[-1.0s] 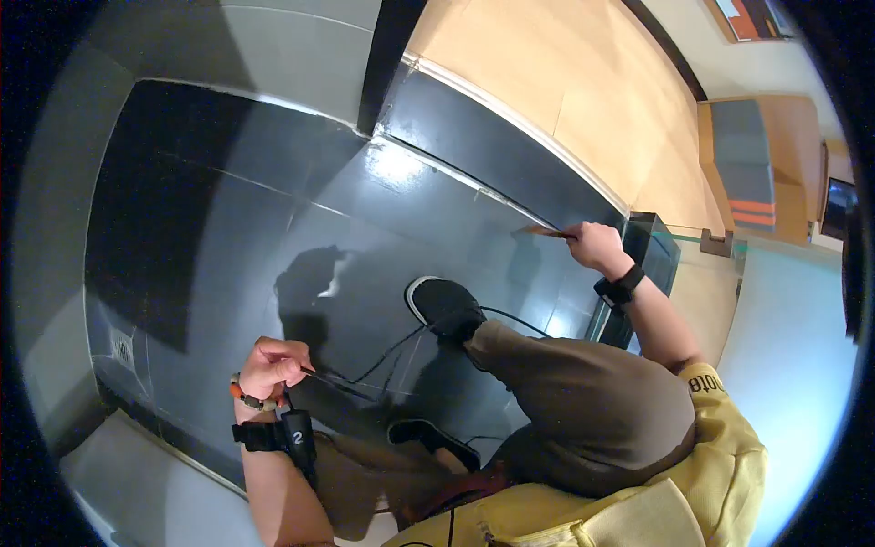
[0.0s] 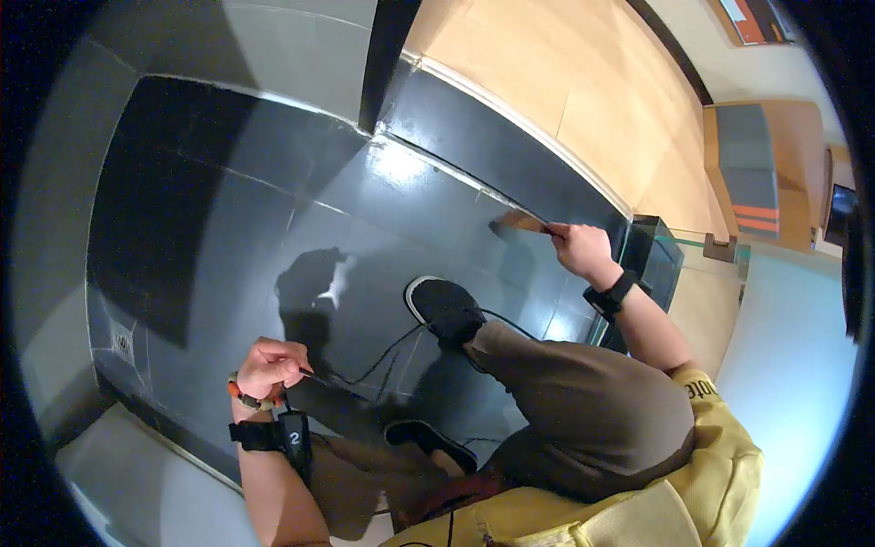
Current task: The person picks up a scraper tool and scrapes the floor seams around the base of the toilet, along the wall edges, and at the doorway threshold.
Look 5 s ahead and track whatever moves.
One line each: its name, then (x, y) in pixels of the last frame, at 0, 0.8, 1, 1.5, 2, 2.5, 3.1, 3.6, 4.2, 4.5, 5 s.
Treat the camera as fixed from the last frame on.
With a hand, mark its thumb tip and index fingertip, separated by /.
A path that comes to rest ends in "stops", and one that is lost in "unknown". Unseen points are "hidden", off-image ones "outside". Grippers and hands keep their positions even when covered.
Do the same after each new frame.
metal scraper with dark handle: (530, 224) (503, 209) (550, 241) (556, 241) (556, 242) (560, 243) (562, 243) (556, 241) (555, 240) (557, 244) (547, 240)
right hand: (560, 242)/(552, 233) (543, 235)/(535, 224) (569, 258)/(563, 248) (572, 257)/(566, 248) (583, 263)/(577, 251) (588, 262)/(580, 250) (587, 261)/(580, 248) (584, 261)/(577, 248) (582, 258)/(574, 245) (580, 259)/(574, 248) (574, 262)/(570, 248)

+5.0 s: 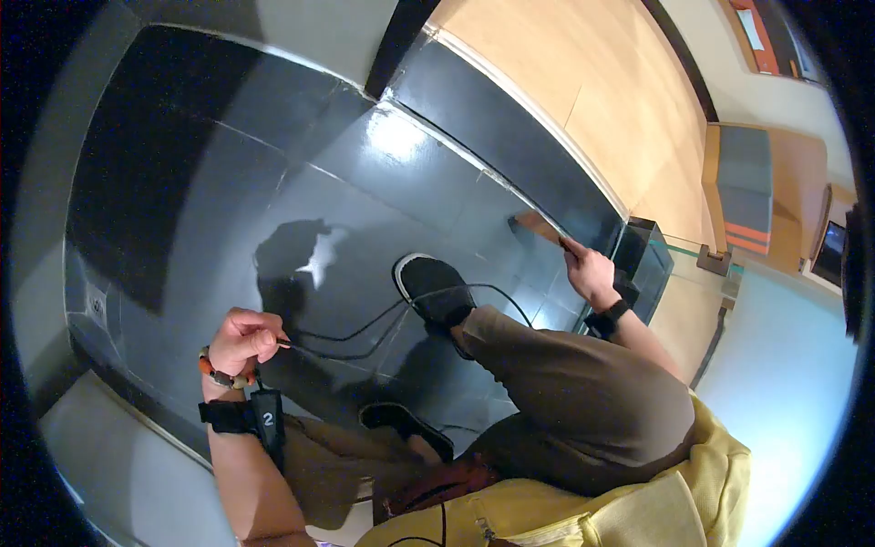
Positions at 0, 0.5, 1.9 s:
metal scraper with dark handle: (545, 230) (552, 238) (579, 261)
right hand: (572, 256)/(568, 241) (575, 265)/(572, 252) (596, 283)/(593, 269)

